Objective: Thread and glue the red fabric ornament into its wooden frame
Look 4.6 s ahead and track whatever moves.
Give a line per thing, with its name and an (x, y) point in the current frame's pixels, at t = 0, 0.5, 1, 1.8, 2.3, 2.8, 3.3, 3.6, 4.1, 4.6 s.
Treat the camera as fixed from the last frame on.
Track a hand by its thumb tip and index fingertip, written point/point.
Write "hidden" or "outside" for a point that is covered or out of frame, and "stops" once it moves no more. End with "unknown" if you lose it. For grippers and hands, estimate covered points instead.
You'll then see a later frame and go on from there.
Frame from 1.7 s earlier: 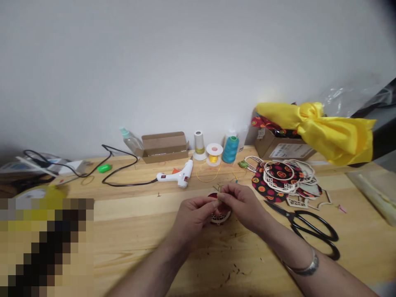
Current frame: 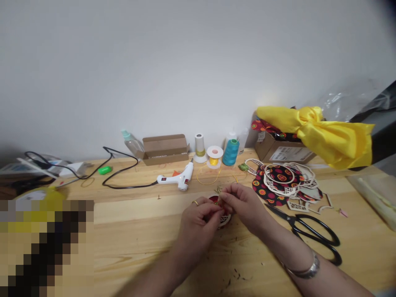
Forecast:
left hand: (221, 211)/(228, 215) (214, 206)/(216, 193) (221, 208)/(227, 202) (220, 205)/(220, 208) (220, 208)/(227, 205) (218, 205)/(220, 209) (220, 204)/(222, 204) (219, 204)/(222, 200) (219, 204)/(221, 205) (216, 204)/(220, 207)
right hand: (220, 195)/(223, 200) (220, 195)/(224, 200) (219, 200)/(218, 207) (215, 199)/(219, 203) stops

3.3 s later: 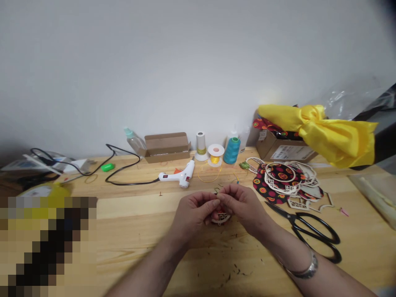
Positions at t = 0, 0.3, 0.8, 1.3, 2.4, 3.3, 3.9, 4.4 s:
left hand: (221, 200)/(223, 201) (220, 200)/(223, 197) (220, 201)/(222, 201) (217, 200)/(221, 203) (213, 194)/(214, 198) (221, 202)/(224, 207) (219, 199)/(219, 205) (220, 199)/(222, 204)
right hand: (217, 195)/(220, 198) (217, 195)/(218, 197) (216, 195)/(219, 197) (216, 192)/(219, 199) (213, 215)/(214, 220) (217, 192)/(222, 198) (216, 199)/(213, 198) (220, 195)/(221, 202)

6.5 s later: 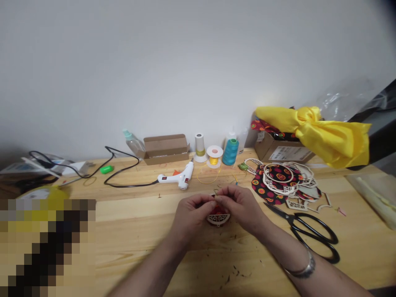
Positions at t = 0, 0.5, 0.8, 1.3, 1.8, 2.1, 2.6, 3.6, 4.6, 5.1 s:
left hand: (217, 202)/(220, 203) (214, 198)/(215, 199) (214, 199)/(215, 200) (217, 198)/(216, 208) (216, 198)/(216, 199) (214, 197)/(215, 198) (212, 198)/(211, 203) (220, 203)/(222, 206) stops
right hand: (216, 197)/(217, 200) (219, 197)/(220, 201) (216, 198)/(222, 202) (216, 199)/(221, 201) (216, 200)/(219, 203) (217, 200)/(218, 206) (217, 211)/(214, 213) (215, 197)/(219, 202) (215, 199)/(216, 202) (220, 195)/(222, 201)

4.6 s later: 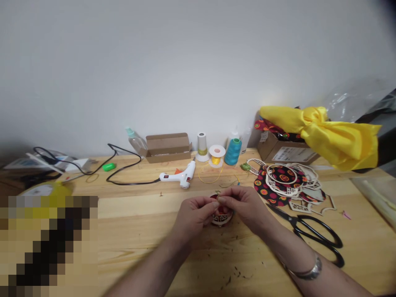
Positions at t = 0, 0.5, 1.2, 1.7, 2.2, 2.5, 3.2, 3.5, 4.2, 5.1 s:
left hand: (222, 203)/(223, 206) (220, 200)/(221, 205) (222, 207)/(230, 211) (217, 202)/(215, 191) (223, 206)/(227, 199) (221, 203)/(224, 203) (220, 203)/(222, 208) (216, 199)/(220, 201) (215, 198)/(217, 201) (220, 200)/(222, 207)

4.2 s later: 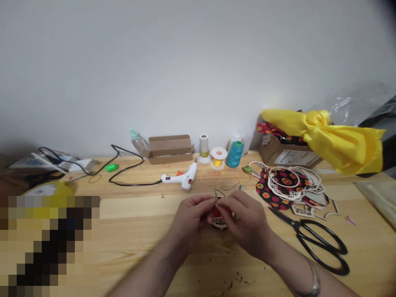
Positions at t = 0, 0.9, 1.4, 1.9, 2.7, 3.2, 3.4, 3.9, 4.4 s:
left hand: (218, 200)/(220, 203) (223, 203)/(224, 210) (226, 209)/(228, 216) (225, 205)/(225, 213) (221, 201)/(221, 207) (221, 210)/(228, 212) (221, 213)/(229, 213) (223, 205)/(223, 196) (223, 208)/(229, 204)
right hand: (222, 205)/(218, 208) (221, 199)/(223, 202) (223, 194)/(224, 206) (220, 202)/(220, 204) (227, 196)/(225, 202) (223, 197)/(226, 202) (222, 198)/(224, 202) (223, 198)/(223, 203) (223, 202)/(221, 206)

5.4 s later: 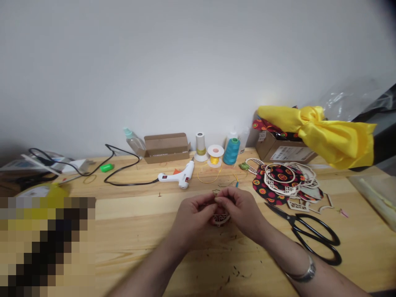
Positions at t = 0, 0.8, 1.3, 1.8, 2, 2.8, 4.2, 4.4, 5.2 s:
left hand: (220, 208)/(227, 195) (220, 204)/(223, 206) (220, 205)/(222, 207) (219, 206)/(222, 209) (217, 201)/(219, 207) (214, 197)/(216, 201) (222, 206)/(223, 209) (220, 204)/(219, 211) (217, 200)/(219, 206)
right hand: (219, 199)/(217, 203) (216, 197)/(220, 199) (216, 200)/(221, 203) (216, 201)/(219, 203) (218, 193)/(219, 204) (216, 210)/(213, 213) (216, 198)/(218, 203) (221, 188)/(216, 204) (222, 196)/(222, 203)

